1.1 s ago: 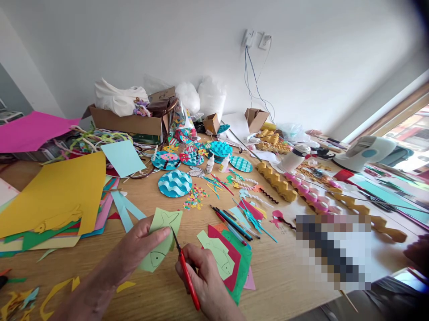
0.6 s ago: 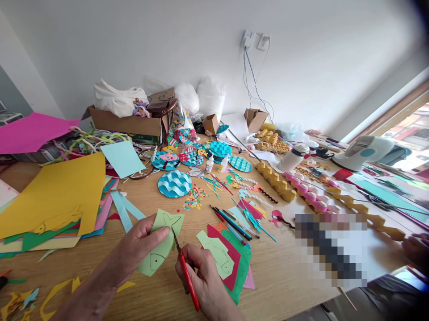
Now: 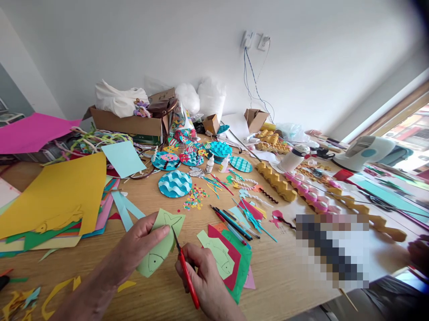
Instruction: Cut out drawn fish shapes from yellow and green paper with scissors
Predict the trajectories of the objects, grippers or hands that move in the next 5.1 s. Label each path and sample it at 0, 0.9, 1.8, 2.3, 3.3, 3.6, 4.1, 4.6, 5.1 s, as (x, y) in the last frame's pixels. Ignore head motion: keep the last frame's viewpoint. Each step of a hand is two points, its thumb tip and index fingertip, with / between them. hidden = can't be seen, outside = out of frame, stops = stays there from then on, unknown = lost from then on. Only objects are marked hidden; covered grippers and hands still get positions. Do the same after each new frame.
red-handled scissors: (185, 266) (184, 264) (193, 285) (192, 294) (194, 300) (193, 301) (193, 302) (193, 303) hidden
light green paper with drawn fish: (160, 243) (159, 245) (175, 246) (179, 250) (187, 251) (188, 252) (187, 251) (186, 254) (186, 255)
left hand: (173, 227)/(169, 235) (174, 219)/(166, 225) (178, 222)/(172, 224) (183, 225)/(175, 232) (185, 228)/(182, 232) (184, 227)/(182, 231) (184, 229)/(181, 234) (183, 228)/(180, 239) (183, 228)/(178, 239)
right hand: (172, 259)/(186, 277) (171, 257)/(182, 276) (172, 251)/(161, 272) (180, 249)/(159, 265) (178, 260)/(168, 266) unknown

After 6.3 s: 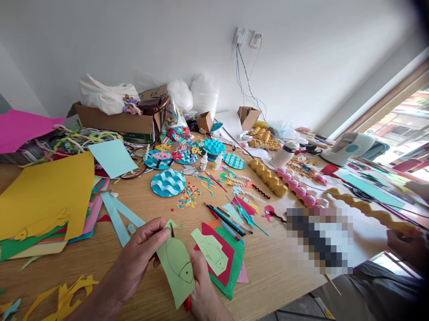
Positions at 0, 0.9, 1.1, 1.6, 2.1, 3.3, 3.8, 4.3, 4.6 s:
red-handled scissors: (187, 303) (176, 236) (174, 236) (187, 262) (203, 232) (212, 206) (212, 209) (208, 212) (222, 204)
light green paper with drawn fish: (175, 263) (176, 270) (174, 272) (159, 268) (181, 233) (200, 208) (198, 208) (189, 210) (180, 215)
light green paper offcut strip: hidden hidden hidden hidden hidden (78, 293) outside hidden hidden
left hand: (174, 229)/(163, 245) (176, 232)/(166, 247) (175, 235)/(165, 249) (161, 238)/(153, 252) (169, 211)/(169, 220) (110, 256)/(112, 262) unknown
right hand: (165, 257)/(152, 275) (165, 260)/(165, 279) (165, 259)/(164, 278) (177, 247)/(179, 265) (185, 242)/(195, 231) (201, 215)/(203, 206) (199, 217)/(203, 211) (195, 216)/(200, 210) (206, 205)/(210, 202)

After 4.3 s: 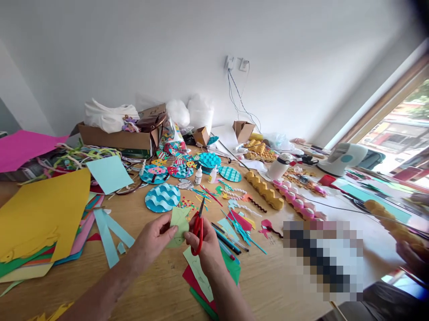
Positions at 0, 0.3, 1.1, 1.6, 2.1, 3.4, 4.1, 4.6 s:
red-handled scissors: (198, 228) (211, 220) (202, 187) (177, 192) (177, 198) (162, 240) (165, 240) (167, 240)
light green paper with drawn fish: (178, 226) (168, 232) (166, 184) (133, 193) (112, 193) (116, 197) (120, 197) (123, 195)
left hand: (181, 227)/(185, 228) (175, 231)/(178, 230) (146, 202)/(155, 199) (154, 190)/(150, 198) (146, 189)/(141, 205) (151, 195)/(149, 202) (155, 197)/(153, 203) (155, 197)/(155, 206)
right hand: (184, 233)/(190, 226) (194, 221)/(199, 217) (187, 184)/(194, 184) (158, 190)/(168, 189) (158, 195)/(165, 198) (150, 224)/(159, 244) (150, 225)/(164, 247) (155, 227)/(167, 248)

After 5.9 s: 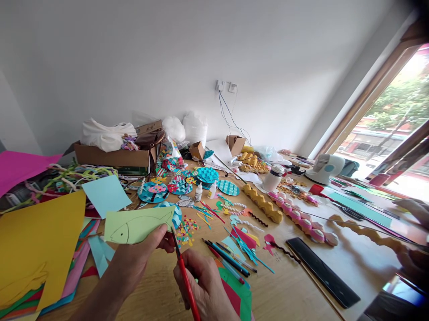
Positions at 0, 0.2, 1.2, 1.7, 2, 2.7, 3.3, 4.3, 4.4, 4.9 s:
red-handled scissors: (184, 272) (185, 273) (188, 278) (189, 280) (189, 281) (190, 282) (190, 282) (197, 281) (197, 283) (197, 285)
light green paper with drawn fish: (138, 225) (139, 225) (144, 227) (147, 227) (148, 227) (151, 228) (151, 228) (158, 241) (157, 244) (146, 270)
left hand: (167, 225)/(169, 238) (169, 225)/(172, 234) (175, 232)/(176, 239) (172, 234)/(176, 246) (169, 237)/(176, 250) (169, 237)/(175, 251) (170, 238)/(174, 251) (151, 242)/(160, 233) (152, 243)/(162, 230) (154, 246)/(162, 241)
right hand: (170, 258)/(184, 284) (169, 261)/(186, 287) (173, 266)/(188, 292) (173, 271)/(187, 296) (175, 272)/(189, 295) (178, 277)/(191, 295) (179, 278)/(191, 296) (191, 278)/(204, 294) (191, 280)/(203, 297) (190, 279)/(200, 299)

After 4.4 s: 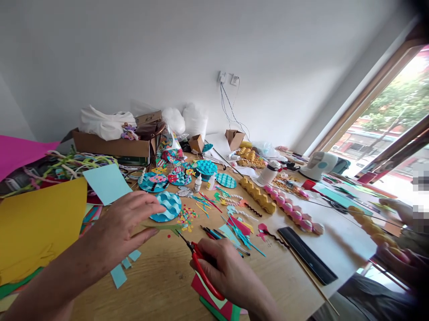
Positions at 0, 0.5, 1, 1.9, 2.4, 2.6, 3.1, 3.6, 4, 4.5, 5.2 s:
red-handled scissors: (198, 260) (199, 262) (179, 263) (192, 237) (224, 226) (222, 227) (230, 220) (209, 230) (203, 235) (205, 247) (200, 259)
light green paper with drawn fish: (162, 226) (153, 248) (153, 248) (170, 245) (179, 224) (182, 223) (197, 206) (183, 225) (175, 231) (161, 237) (161, 233)
left hand: (158, 225)/(167, 214) (159, 228)/(167, 224) (160, 210)/(162, 214) (166, 222)/(169, 214) (175, 217)/(170, 224) (177, 218)/(172, 225) (164, 198)/(167, 189) (174, 216)/(174, 215) (180, 233)/(181, 238) (172, 216)/(164, 227) (171, 213)/(166, 222)
right hand: (194, 258)/(204, 272) (192, 257)/(201, 273) (180, 274)/(178, 268) (190, 246)/(191, 243) (206, 228)/(211, 225) (202, 232)/(207, 226) (212, 219)/(217, 218) (197, 231)/(201, 230) (193, 237)/(197, 238) (192, 240)/(198, 254) (187, 253)/(193, 267)

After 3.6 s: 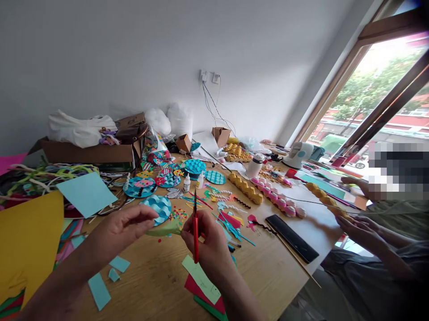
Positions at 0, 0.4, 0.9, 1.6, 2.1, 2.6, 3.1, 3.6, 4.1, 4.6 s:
red-handled scissors: (196, 229) (189, 235) (192, 247) (187, 259) (188, 260) (187, 259) (189, 261) (185, 265) stops
light green paper with drawn fish: (164, 228) (156, 236) (140, 245) (141, 240) (143, 240) (145, 241) (145, 246) (155, 247) (160, 250) (158, 250)
left hand: (157, 220)/(158, 219) (165, 237)/(167, 241) (154, 220)/(147, 233) (154, 217)/(149, 228) (156, 217)/(151, 229) (157, 221)/(151, 233) (160, 223)/(154, 236) (167, 225)/(158, 238) (173, 226)/(166, 237) (172, 223)/(162, 237)
right hand: (183, 232)/(188, 231) (180, 238)/(184, 239) (178, 242)/(185, 255) (174, 256)/(180, 269) (176, 257)/(181, 269) (176, 262)/(178, 271) (180, 253)/(180, 271) (172, 255)/(175, 272) (171, 254)/(173, 273) (170, 253)/(172, 273)

